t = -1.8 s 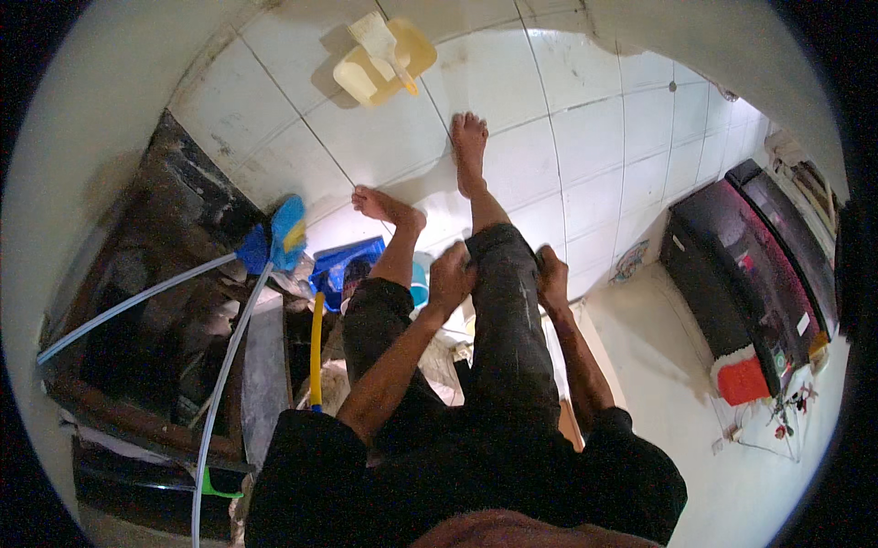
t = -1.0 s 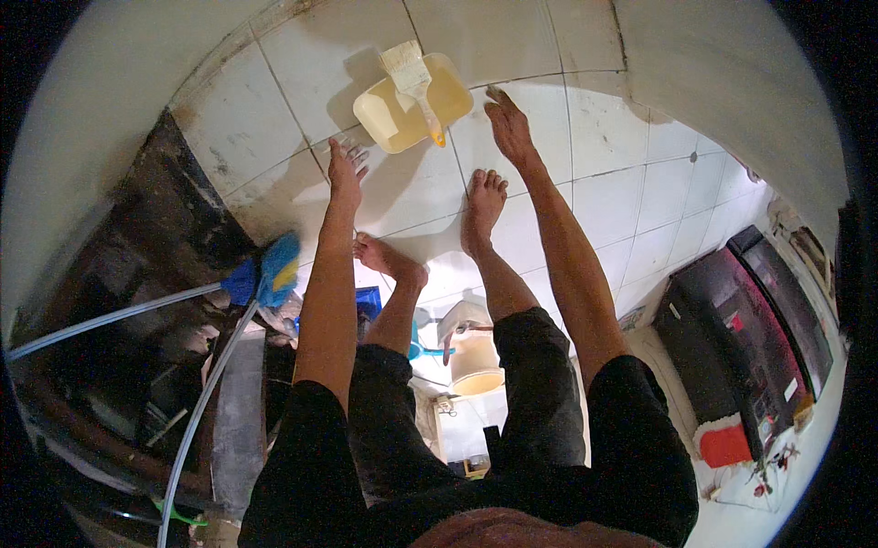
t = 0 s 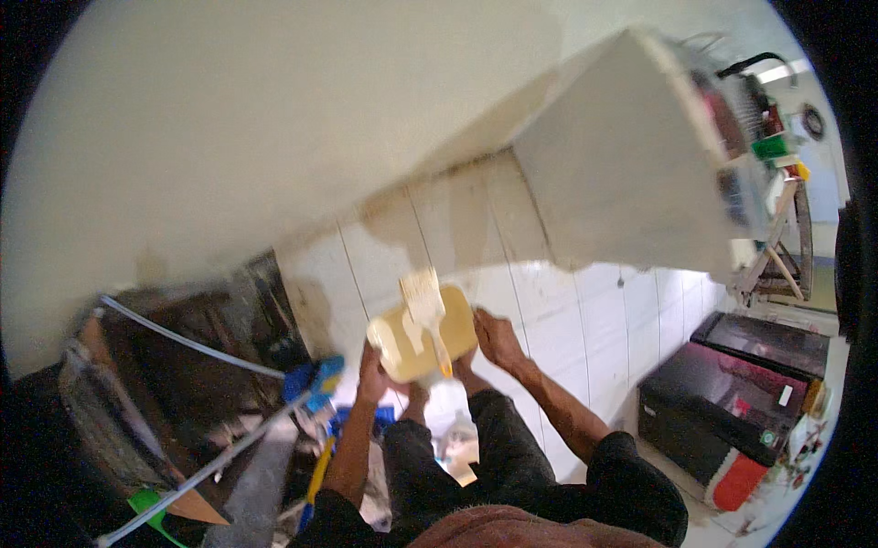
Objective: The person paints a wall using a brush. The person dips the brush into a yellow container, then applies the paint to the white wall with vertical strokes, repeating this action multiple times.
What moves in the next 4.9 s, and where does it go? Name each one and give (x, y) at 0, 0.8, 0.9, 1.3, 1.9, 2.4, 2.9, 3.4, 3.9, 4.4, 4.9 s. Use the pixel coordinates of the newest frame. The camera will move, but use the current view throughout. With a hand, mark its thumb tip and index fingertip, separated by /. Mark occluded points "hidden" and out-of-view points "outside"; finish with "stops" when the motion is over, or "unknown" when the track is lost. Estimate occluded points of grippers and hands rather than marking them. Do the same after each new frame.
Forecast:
yellow plastic container: (421, 333) (428, 541) (438, 546) (468, 515) (386, 393) (228, 291) (305, 180) (478, 241) (414, 140) (374, 135) (323, 168)
paintbrush with orange handle: (431, 321) outside outside outside hidden hidden hidden hidden hidden hidden hidden
left hand: (377, 348)/(381, 331) (319, 505)/(348, 450) (323, 512)/(353, 457) (336, 515)/(358, 445) (235, 381)/(269, 325) (174, 316)/(219, 267) (175, 270)/(227, 205) (225, 263)/(291, 186) (224, 224)/(293, 174) (178, 265)/(240, 187) (170, 331)/(215, 240)
right hand: (476, 320)/(476, 318) (559, 534)/outside (541, 540)/outside (552, 535)/(532, 545) unknown

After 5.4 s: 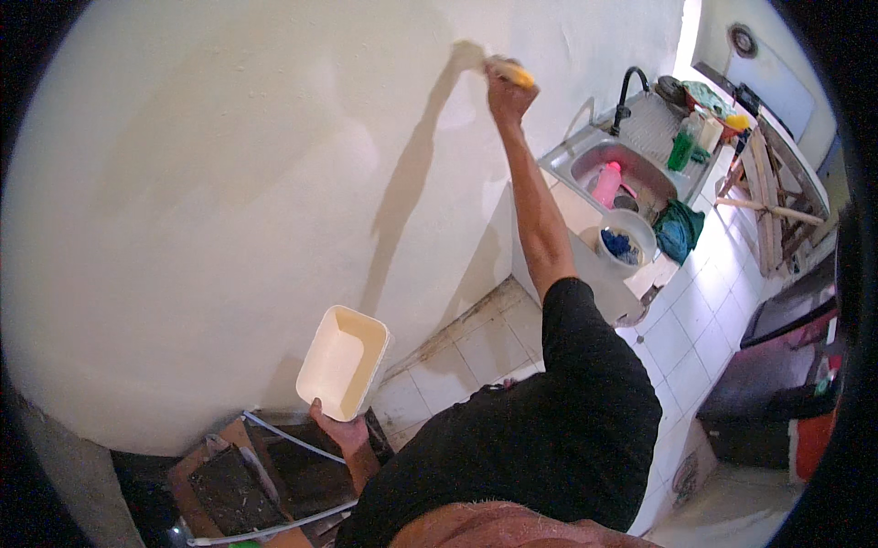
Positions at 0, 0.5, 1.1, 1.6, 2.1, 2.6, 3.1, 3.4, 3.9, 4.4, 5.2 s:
yellow plastic container: (342, 363) (329, 373) (353, 369) (347, 373) (333, 373) (338, 361) (362, 354) (382, 345) (385, 355) (379, 342) (390, 349)
paintbrush with orange handle: (503, 68) (343, 173) (328, 195) (511, 101) (463, 100) (379, 173) (479, 131) (379, 310) (376, 330) (395, 341) (400, 310)
left hand: (313, 407)/(322, 386) (303, 411)/(312, 389) (323, 411)/(334, 391) (316, 407)/(326, 394) (305, 411)/(311, 393) (310, 399)/(321, 380) (328, 385)/(337, 367) (343, 376)/(355, 364) (348, 380)/(361, 370) (340, 365)/(355, 351) (346, 371)/(361, 357)
right hand: (476, 71)/(478, 71) (348, 176)/(351, 168) (336, 195)/(337, 186) (482, 113)/(485, 118) (442, 104)/(444, 101) (377, 176)/(379, 169) (476, 133)/(482, 128) (375, 315)/(376, 303) (381, 332)/(378, 319) (400, 350)/(393, 338) (400, 321)/(396, 307)

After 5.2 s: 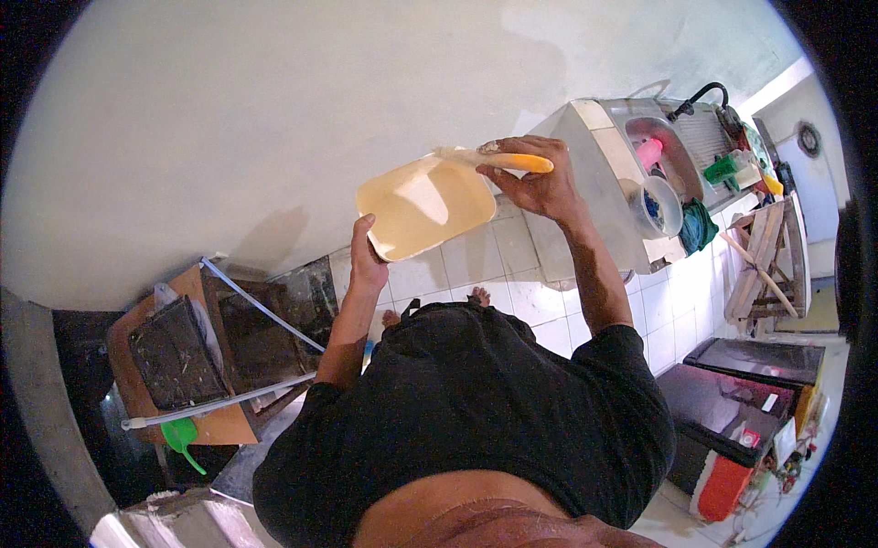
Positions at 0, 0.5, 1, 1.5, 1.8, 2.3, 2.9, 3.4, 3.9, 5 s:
yellow plastic container: (425, 204) (418, 196) (442, 182) (477, 187) (464, 183) (378, 196) (362, 207) (367, 217) (362, 221) (419, 199)
paintbrush with orange handle: (491, 159) (491, 147) (516, 150) (574, 127) (563, 124) (553, 43) (489, 45) (543, 50) (635, 65) (503, 89)
left hand: (369, 215)/(385, 205) (360, 210)/(375, 199) (388, 193)/(400, 181) (427, 196)/(436, 184) (414, 191)/(424, 178) (334, 231)/(345, 212) (319, 249)/(331, 228) (323, 262)/(332, 242) (335, 257)/(324, 239) (370, 224)/(381, 215)
right hand: (485, 171)/(488, 154) (487, 162)/(494, 148) (511, 168)/(519, 162) (567, 141)/(572, 130) (560, 129)/(561, 128) (548, 42)/(549, 40) (488, 50)/(493, 45) (533, 45)/(537, 42) (622, 44)/(626, 48) (503, 83)/(502, 80)

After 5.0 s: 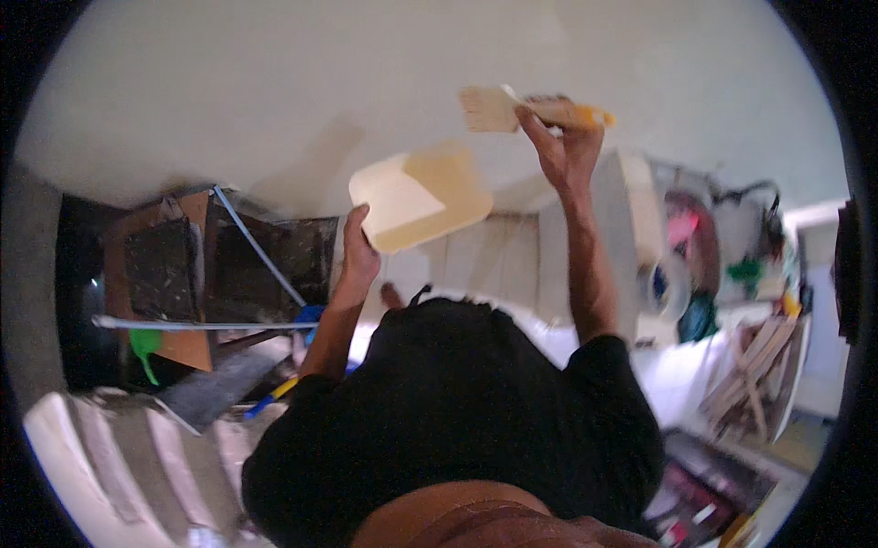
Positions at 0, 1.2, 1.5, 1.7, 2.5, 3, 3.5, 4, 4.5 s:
yellow plastic container: (420, 197) (458, 203) (454, 207) (448, 201) (451, 210) (460, 195) (455, 202) (382, 189) (370, 192)
paintbrush with orange handle: (532, 112) (500, 181) (515, 169) (495, 208) (518, 170) (508, 201) (585, 137) (601, 93) (520, 90)
left hand: (363, 209)/(378, 202) (397, 198)/(413, 194) (396, 203)/(413, 201) (391, 200)/(409, 198) (393, 198)/(412, 189) (409, 191)/(427, 181) (396, 199)/(414, 189) (330, 202)/(346, 187) (317, 214)/(334, 196)
right hand: (533, 106)/(535, 102) (497, 189)/(498, 172) (509, 181)/(509, 164) (496, 217)/(494, 198) (511, 189)/(515, 166) (506, 224)/(507, 202) (573, 145)/(581, 132) (599, 92)/(602, 92) (521, 97)/(528, 94)

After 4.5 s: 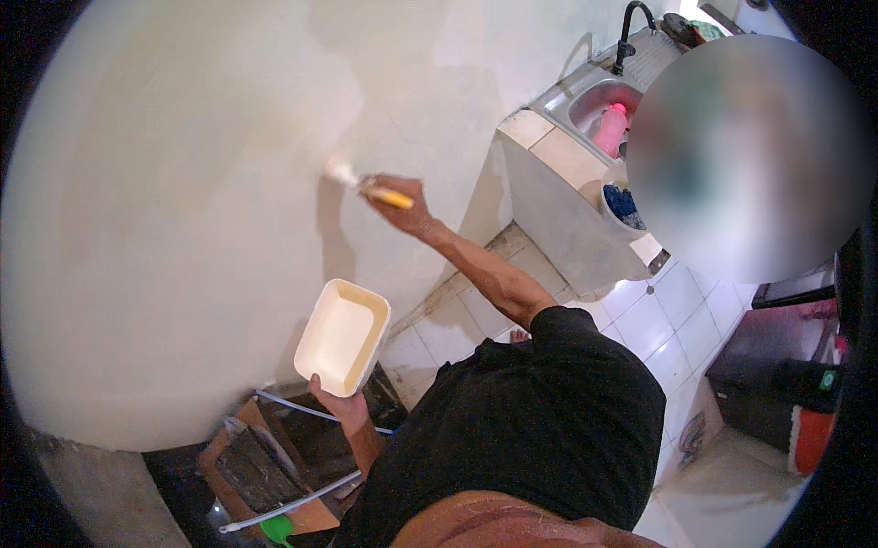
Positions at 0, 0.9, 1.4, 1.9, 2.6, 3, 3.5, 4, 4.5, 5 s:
yellow plastic container: (342, 337) (347, 338) (375, 332) (363, 333) (364, 321) (406, 301) (419, 303) (393, 311) (385, 315) (386, 317)
paintbrush with orange handle: (368, 186) (430, 142) (459, 125) (522, 82) (383, 212) (397, 275) (403, 274) (384, 305) (372, 319) (362, 290)
left hand: (314, 378)/(321, 356) (316, 384)/(323, 363) (345, 376)/(356, 357) (334, 374)/(343, 354) (329, 354)/(339, 331) (366, 334)/(377, 315) (378, 336)/(389, 324) (354, 339)/(367, 320) (344, 335)/(358, 324) (338, 331)/(356, 315)
right hand: (373, 190)/(375, 183) (424, 146)/(423, 143) (451, 134)/(449, 128) (511, 82)/(513, 77) (383, 229)/(383, 212) (403, 290)/(405, 274) (409, 283)/(402, 269) (395, 314)/(386, 299) (376, 330)/(369, 314) (367, 303)/(358, 287)

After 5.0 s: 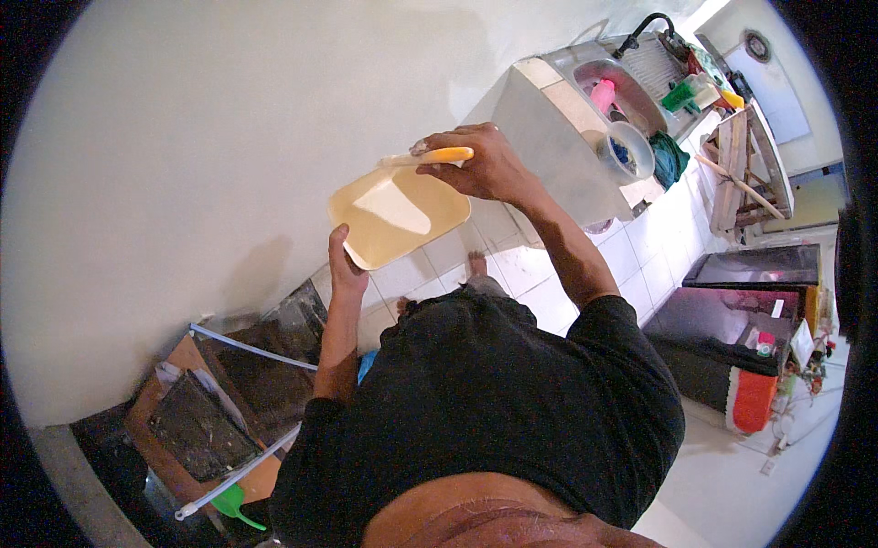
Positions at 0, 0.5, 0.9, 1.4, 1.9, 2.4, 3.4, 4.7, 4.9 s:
yellow plastic container: (399, 214) (399, 173) (412, 169) (354, 185) (334, 215) (345, 217) (366, 222) (380, 228) (382, 227)
paintbrush with orange handle: (424, 158) (452, 149) (471, 97) (461, 64) (443, 79) (541, 55) (442, 92) (407, 183) (421, 214)
left hand: (342, 226)/(357, 212) (355, 201)/(368, 185) (365, 187)/(371, 171) (314, 220)/(320, 202) (300, 255)/(302, 235) unknown
right hand: (427, 173)/(420, 153) (451, 172)/(445, 158) (472, 109)/(470, 96) (460, 70)/(462, 67) (443, 86)/(445, 82) (534, 56)/(533, 53) (453, 91)/(452, 89) (412, 181)/(402, 171) (425, 216)/(416, 201)

